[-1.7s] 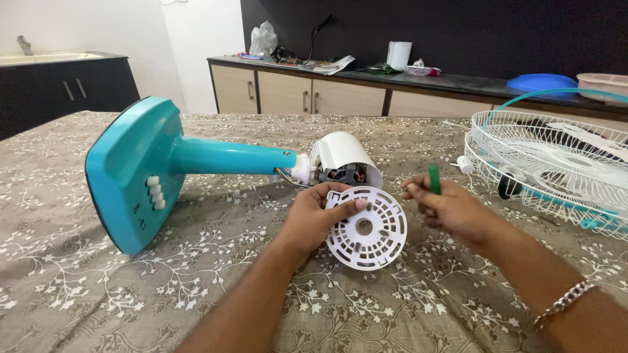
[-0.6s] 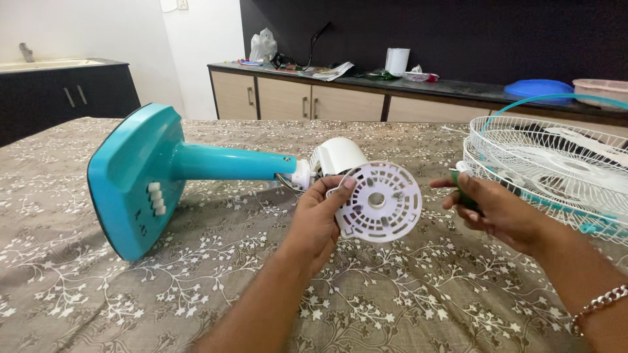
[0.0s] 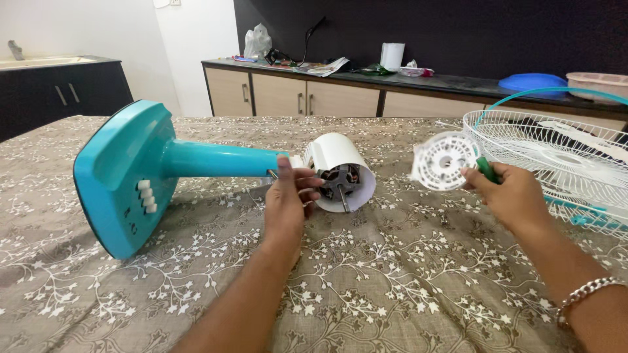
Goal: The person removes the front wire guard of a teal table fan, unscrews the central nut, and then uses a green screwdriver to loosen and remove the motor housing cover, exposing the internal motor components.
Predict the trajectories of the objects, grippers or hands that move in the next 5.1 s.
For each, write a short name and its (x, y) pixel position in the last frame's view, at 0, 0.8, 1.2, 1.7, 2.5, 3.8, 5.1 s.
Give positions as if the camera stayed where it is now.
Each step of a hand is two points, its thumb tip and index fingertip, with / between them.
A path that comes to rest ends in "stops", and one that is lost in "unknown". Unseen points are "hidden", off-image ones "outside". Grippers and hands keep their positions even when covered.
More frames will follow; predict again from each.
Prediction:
teal table fan body: (184, 161) (184, 161) (184, 161) (184, 161) (184, 161) (183, 160) (203, 134)
white round slotted motor plate: (446, 162) (470, 136) (526, 124) (454, 141) (439, 180) stops
green screwdriver: (488, 172) (509, 161) (577, 154) (474, 177) (469, 187) (476, 224) (491, 229)
white motor housing cover: (339, 165) (339, 165) (339, 165) (339, 165) (339, 165) (339, 165) (315, 208)
left hand: (281, 159)/(313, 175) (264, 170)/(282, 178) (268, 167)/(283, 177) (271, 169)/(283, 179) (272, 178)/(271, 189) (275, 143)/(287, 159) (252, 133)/(268, 153)
right hand: (465, 174)/(465, 185) (493, 165)/(504, 150) (553, 137)/(552, 143) (453, 182)/(464, 177) (451, 193)/(460, 189) (464, 222)/(456, 219) (346, 211)/(340, 149)

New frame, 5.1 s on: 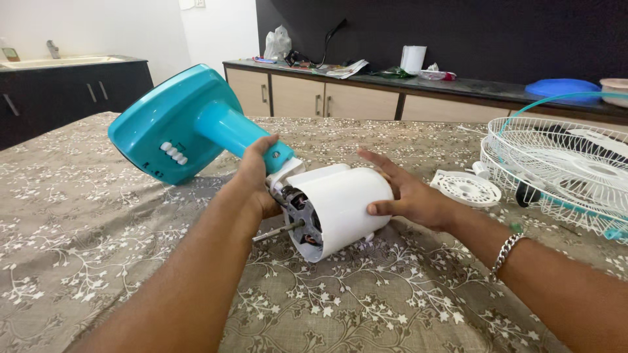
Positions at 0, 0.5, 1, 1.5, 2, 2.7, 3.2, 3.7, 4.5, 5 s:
teal table fan body: (228, 132) (228, 125) (230, 127) (224, 130) (220, 104) (222, 120) (222, 114) (188, 144) (219, 152) (225, 163)
white motor housing cover: (342, 208) (347, 202) (342, 207) (340, 215) (335, 207) (354, 196) (371, 184) (475, 118) (623, 116) (592, 145)
left hand: (275, 133)/(289, 153) (270, 125)/(287, 148) (274, 130)/(285, 149) (274, 135)/(284, 156) (269, 118)/(283, 142) (261, 110)/(283, 134) (261, 105)/(292, 133) (266, 126)/(293, 146) (307, 145)/(315, 173) (312, 170)/(318, 180)
right hand: (367, 213)/(361, 151) (378, 241)/(349, 159) (381, 240)/(345, 165) (378, 247)/(330, 176) (371, 244)/(337, 167) (391, 186)/(371, 151) (402, 228)/(396, 138) (483, 167)/(517, 84) (604, 151)/(626, 146) (593, 143)/outside

